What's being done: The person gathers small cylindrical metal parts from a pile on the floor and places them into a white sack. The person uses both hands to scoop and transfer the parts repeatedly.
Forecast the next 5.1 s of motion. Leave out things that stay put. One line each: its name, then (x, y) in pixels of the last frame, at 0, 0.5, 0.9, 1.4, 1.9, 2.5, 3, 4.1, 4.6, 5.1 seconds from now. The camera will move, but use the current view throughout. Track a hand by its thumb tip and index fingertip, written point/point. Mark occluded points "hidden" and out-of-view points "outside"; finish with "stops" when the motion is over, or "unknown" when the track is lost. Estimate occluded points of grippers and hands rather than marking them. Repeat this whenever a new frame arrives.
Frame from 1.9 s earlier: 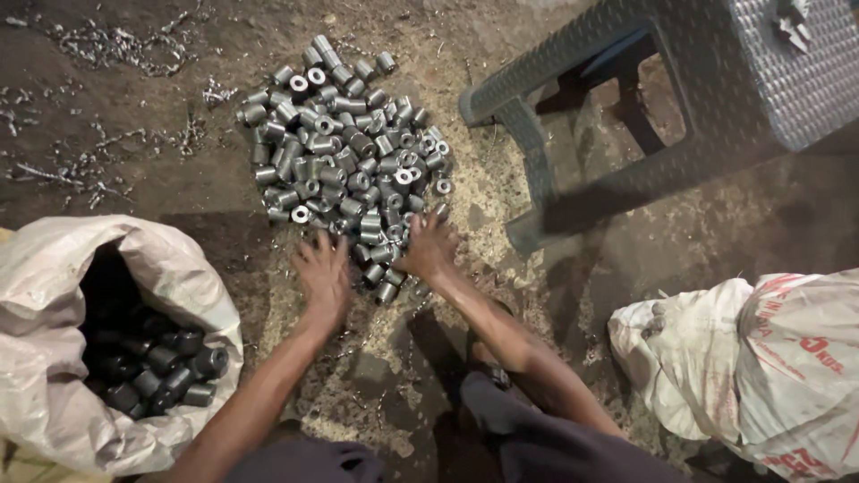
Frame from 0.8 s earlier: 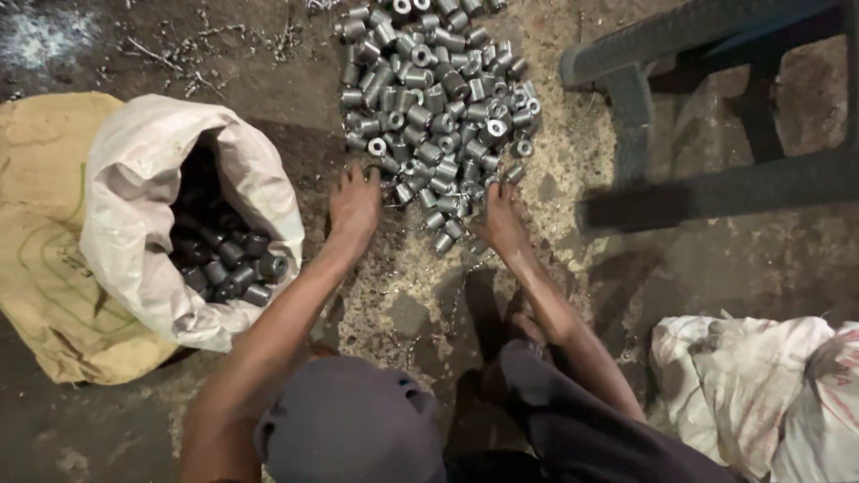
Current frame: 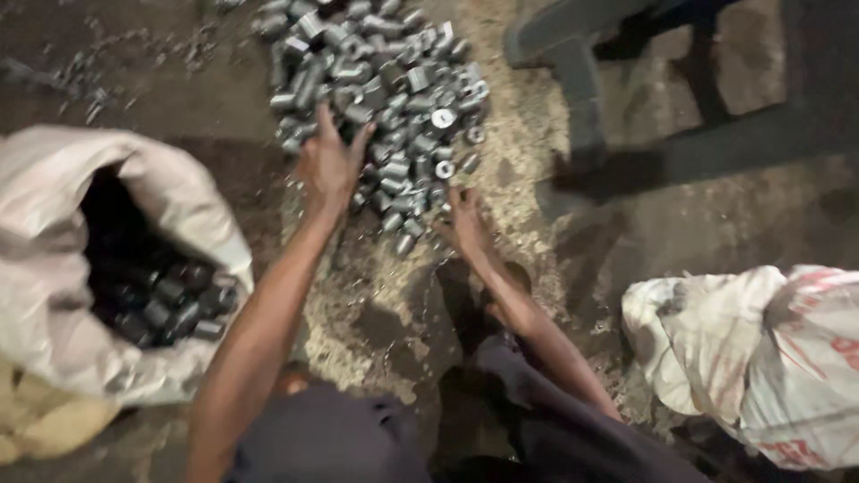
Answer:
handful of metal cylinders: (344, 131) (349, 123) (336, 134) (107, 344) hidden hidden hidden hidden hidden hidden
handful of metal cylinders: (446, 215) (471, 224) (474, 252) (284, 261) hidden hidden hidden hidden hidden hidden
handful of metal cylinders: hidden hidden hidden hidden hidden hidden hidden (377, 236) (382, 246) (366, 258)
left hand: (386, 110)/(315, 63) (397, 125)/(338, 53) (368, 147)/(341, 103) (160, 325)/(117, 331) (314, 186)/(265, 168) (320, 143)/(282, 109) (312, 139)/(274, 115) (384, 230)/(371, 202) (396, 232)/(381, 212) (384, 241)/(375, 246)
right hand: (429, 221)/(446, 178) (490, 202)/(467, 184) (495, 229)/(465, 224) (351, 285)/(335, 239) (416, 255)/(441, 205) (433, 258)/(407, 216) (426, 245)/(429, 214) (390, 238)/(419, 216) (402, 262)/(419, 221) (397, 265)/(406, 231)

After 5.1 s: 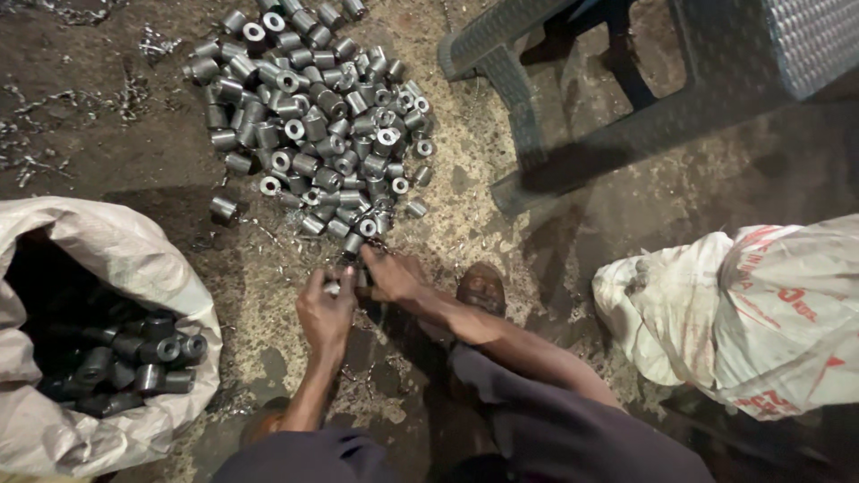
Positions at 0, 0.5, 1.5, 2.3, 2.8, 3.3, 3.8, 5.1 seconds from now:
handful of metal cylinders: (331, 284) (314, 369) hidden hidden hidden hidden hidden hidden
handful of metal cylinders: (368, 258) (429, 268) hidden hidden hidden hidden hidden hidden
handful of metal cylinders: hidden hidden (253, 215) (268, 334) (214, 352) hidden hidden hidden
handful of metal cylinders: hidden hidden (413, 188) (463, 221) hidden hidden hidden hidden
handful of metal cylinders: hidden hidden hidden hidden hidden (337, 312) (328, 212) (312, 338)
handful of metal cylinders: hidden hidden hidden hidden hidden (364, 221) (361, 231) (381, 231)
left hand: (347, 265)/(339, 271) (307, 333)/(317, 341) (265, 204)/(219, 192) (245, 299)/(274, 298) (223, 328)/(209, 322) (342, 320)/(338, 293) (346, 192)/(312, 181) (301, 308)/(313, 310)
right hand: (366, 287)/(370, 251) (460, 255)/(442, 241) (396, 215)/(399, 160) (469, 190)/(459, 196) (353, 228)/(363, 194) (345, 244)/(366, 186) (357, 259)/(369, 196) (371, 237)/(380, 219)

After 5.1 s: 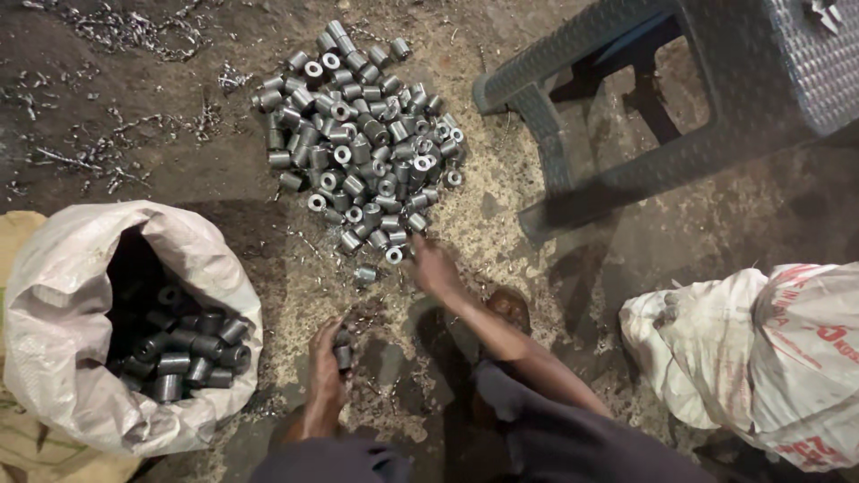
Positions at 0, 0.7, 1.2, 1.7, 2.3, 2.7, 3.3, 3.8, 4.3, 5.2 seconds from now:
open white woven sack: (132, 326) (132, 326) (132, 326) (132, 326) (132, 326) (132, 326) (132, 326) (132, 326) (132, 326) (172, 312)
handful of metal cylinders: (344, 349) (161, 340) hidden hidden hidden hidden hidden hidden hidden hidden
handful of metal cylinders: hidden hidden hidden (347, 275) (366, 230) (360, 229) (365, 304) (376, 375) hidden hidden
handful of metal cylinders: hidden hidden hidden (395, 250) (394, 258) (390, 260) (392, 271) (428, 273) hidden hidden
left hand: (335, 320)/(346, 322) (171, 350)/(121, 373) (377, 274)/(359, 254) (369, 262)/(355, 270) (383, 207)/(350, 208) (387, 224)/(372, 212) (379, 299)/(358, 284) (387, 350)/(388, 353) (157, 407)/(108, 424) (219, 385)/(191, 399)
right hand: (403, 258)/(412, 241) (325, 328)/(319, 284) (380, 265)/(388, 217) (403, 272)/(390, 237) (392, 287)/(384, 252) (389, 280)/(380, 253) (387, 287)/(395, 255) (418, 251)/(426, 233) (306, 312)/(307, 284) (188, 290)/(252, 300)

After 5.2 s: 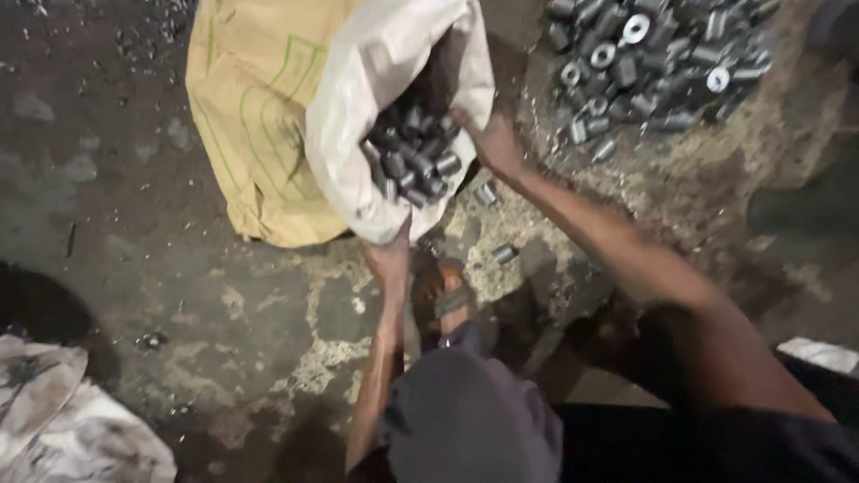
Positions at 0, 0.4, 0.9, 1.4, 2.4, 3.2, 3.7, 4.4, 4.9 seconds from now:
open white woven sack: (400, 118) (140, 125) (194, 127) (218, 145) (249, 142) stops
handful of metal cylinders: hidden hidden hidden hidden (524, 280) (549, 284) (578, 219) (480, 251) (352, 268)
handful of metal cylinders: hidden hidden hidden hidden hidden hidden (599, 128) (594, 124) (589, 167)
small metal cylinder: (487, 195) (498, 182) (510, 168) hidden hidden hidden hidden hidden hidden
small metal cylinder: (505, 254) (505, 254) (505, 254) (497, 254) (538, 254) hidden hidden hidden hidden
left hand: (410, 204)/(381, 203) (182, 272)/(179, 253) (178, 228)/(93, 261) (229, 255)/(177, 242) (533, 285)/(531, 268) (570, 289)/(560, 272) (592, 233)/(597, 227) (496, 247)/(494, 247) (333, 243)/(346, 241)
right hand: (432, 104)/(469, 143) (248, 53)/(299, 53) (510, 179)/(490, 157) (501, 278)/(479, 260) (517, 274)/(512, 266) (454, 188)/(444, 158) (604, 164)/(606, 118) (573, 151)/(571, 123) (616, 151)/(581, 127)

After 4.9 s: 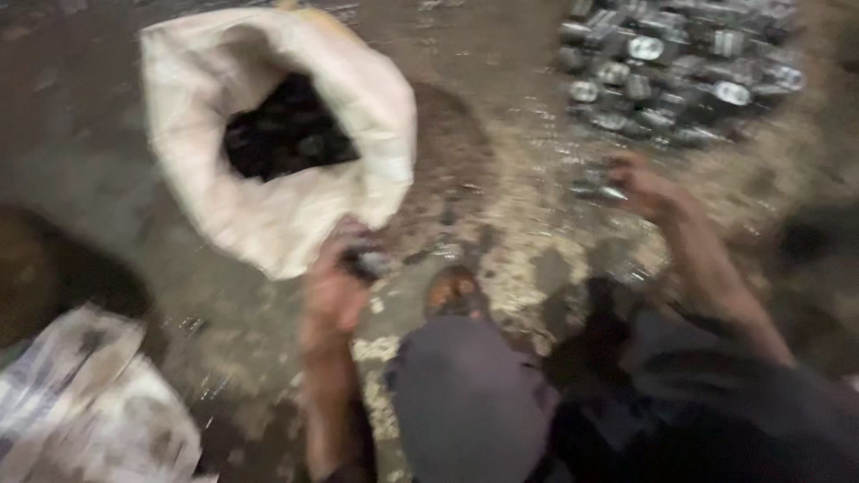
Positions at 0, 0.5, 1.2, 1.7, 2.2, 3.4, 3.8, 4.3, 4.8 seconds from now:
handful of metal cylinders: (362, 260) (373, 288) (249, 154) hidden hidden hidden hidden hidden hidden
handful of metal cylinders: (600, 182) (587, 199) (340, 151) hidden hidden hidden hidden hidden hidden
handful of metal cylinders: hidden hidden hidden hidden (583, 23) (566, 39) (557, 58) (461, 226) (298, 151)
handful of metal cylinders: hidden hidden hidden hidden (677, 127) (686, 129) (699, 142) (698, 219) hidden
left hand: (348, 236)/(359, 236) (362, 255)/(378, 266) (229, 213)/(195, 173) (551, 120)/(576, 42) (567, 53)/outside (583, 30)/(558, 18) (575, 50)/(566, 17) (462, 202)/(467, 201) (262, 195)/(242, 193)
right hand: (627, 166)/(593, 146) (592, 206)/(593, 185) (369, 182)/(362, 138) (636, 131)/(708, 56) (645, 129)/(698, 61) (638, 149)/(658, 106) (674, 137)/(677, 125) (730, 201)/(704, 189) (561, 104)/(539, 95)

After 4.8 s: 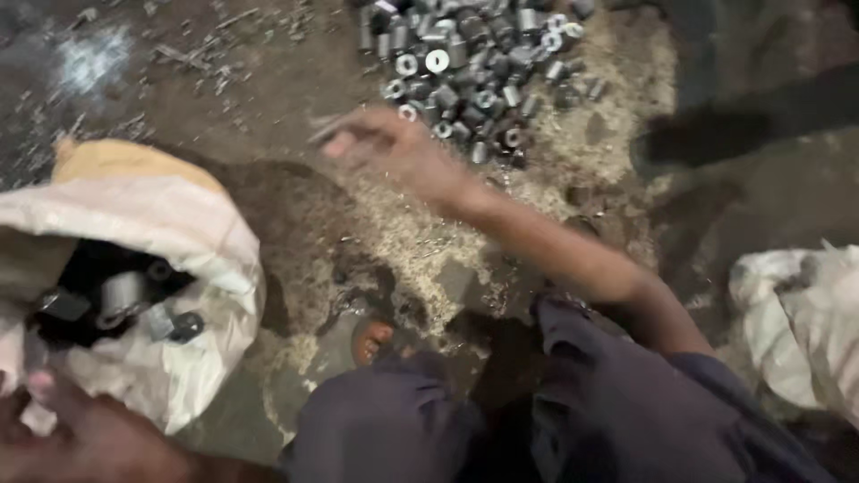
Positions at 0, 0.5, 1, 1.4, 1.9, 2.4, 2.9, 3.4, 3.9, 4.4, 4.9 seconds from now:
open white woven sack: (114, 309) (114, 309) (114, 309) (114, 309) (114, 309) (114, 309) (101, 285) (203, 231) stops
handful of metal cylinders: hidden (451, 188) (438, 181) (386, 122) (369, 136) (151, 365) hidden hidden hidden hidden hidden
handful of metal cylinders: hidden (567, 85) (578, 93) (583, 128) (542, 193) (305, 240) hidden hidden hidden hidden hidden
handful of metal cylinders: hidden hidden hidden hidden hidden hidden hidden hidden (505, 111) (512, 119) (513, 128)
left hand: (88, 367)/(63, 376) (462, 198)/(435, 165) (454, 178)/(449, 168) (407, 128)/(396, 91) (398, 135)/(381, 99) (156, 344)/(145, 346) (40, 354)/outside (249, 316)/(190, 317) (429, 151)/(422, 90) (436, 146)/(408, 97) (422, 138)/(406, 114)
right hand: (353, 153)/(335, 146) (539, 109)/(562, 30) (552, 108)/(556, 90) (603, 103)/(583, 100) (595, 180)/(564, 175) (285, 265)/(267, 236) (437, 119)/(472, 35) (468, 127)/(485, 89) (456, 127)/(484, 72) (464, 155)/(502, 97) (475, 169)/(482, 97)

